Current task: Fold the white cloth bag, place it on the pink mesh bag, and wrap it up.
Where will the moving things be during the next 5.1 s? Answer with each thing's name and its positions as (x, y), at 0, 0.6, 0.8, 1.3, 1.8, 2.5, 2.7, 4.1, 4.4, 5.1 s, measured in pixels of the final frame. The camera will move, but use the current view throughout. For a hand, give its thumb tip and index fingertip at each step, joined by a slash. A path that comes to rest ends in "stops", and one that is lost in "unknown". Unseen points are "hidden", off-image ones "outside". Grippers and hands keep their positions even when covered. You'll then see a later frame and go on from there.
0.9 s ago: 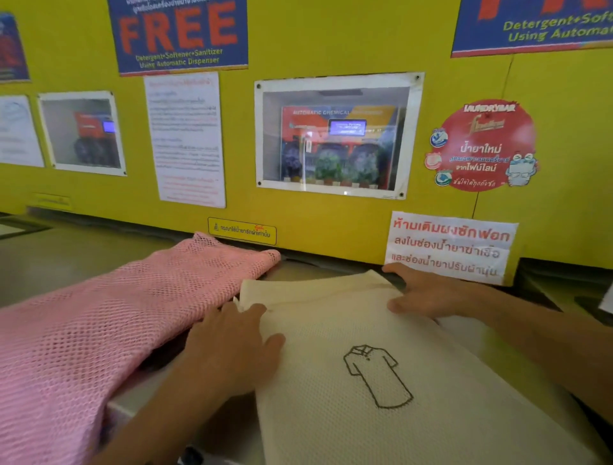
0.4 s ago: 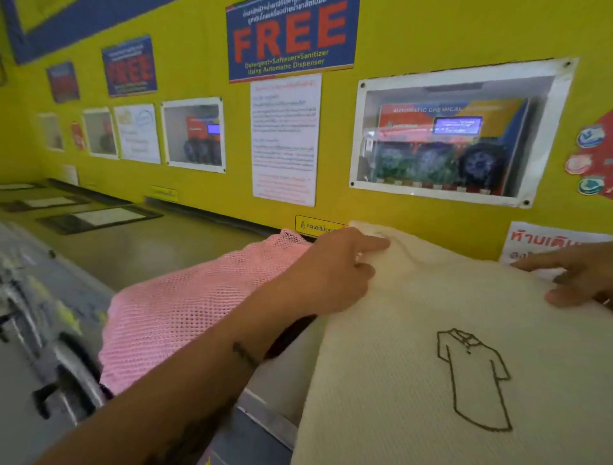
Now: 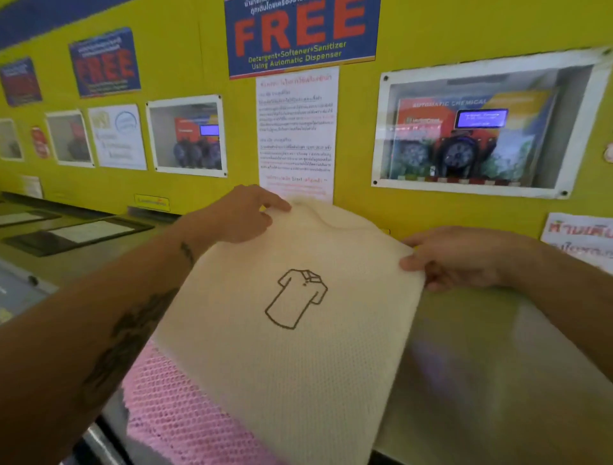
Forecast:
white cloth bag with shirt drawing: (295, 316) (267, 341) (257, 322) (256, 326) (245, 305) (394, 283) (397, 301) (317, 318) (295, 338) outside
pink mesh bag: (187, 412) (187, 412) (187, 412) (206, 426) (189, 368) (315, 275) (312, 286) (304, 281) (292, 290) outside
left hand: (267, 218)/(287, 204) (241, 295)/(251, 289) (210, 334)/(227, 316) (220, 425)/(206, 336) (156, 357)/(161, 319) (294, 230)/(299, 207) (304, 247)/(296, 239) (263, 269)/(245, 233) (231, 275)/(241, 222) outside
right hand: (399, 273)/(389, 267) (281, 328)/(283, 293) (183, 430)/(190, 324) (241, 423)/(258, 371) (255, 384)/(213, 329) (353, 240)/(352, 226) (351, 233)/(353, 220) (318, 247)/(325, 237) (317, 274)/(309, 217) (118, 443)/(88, 392)

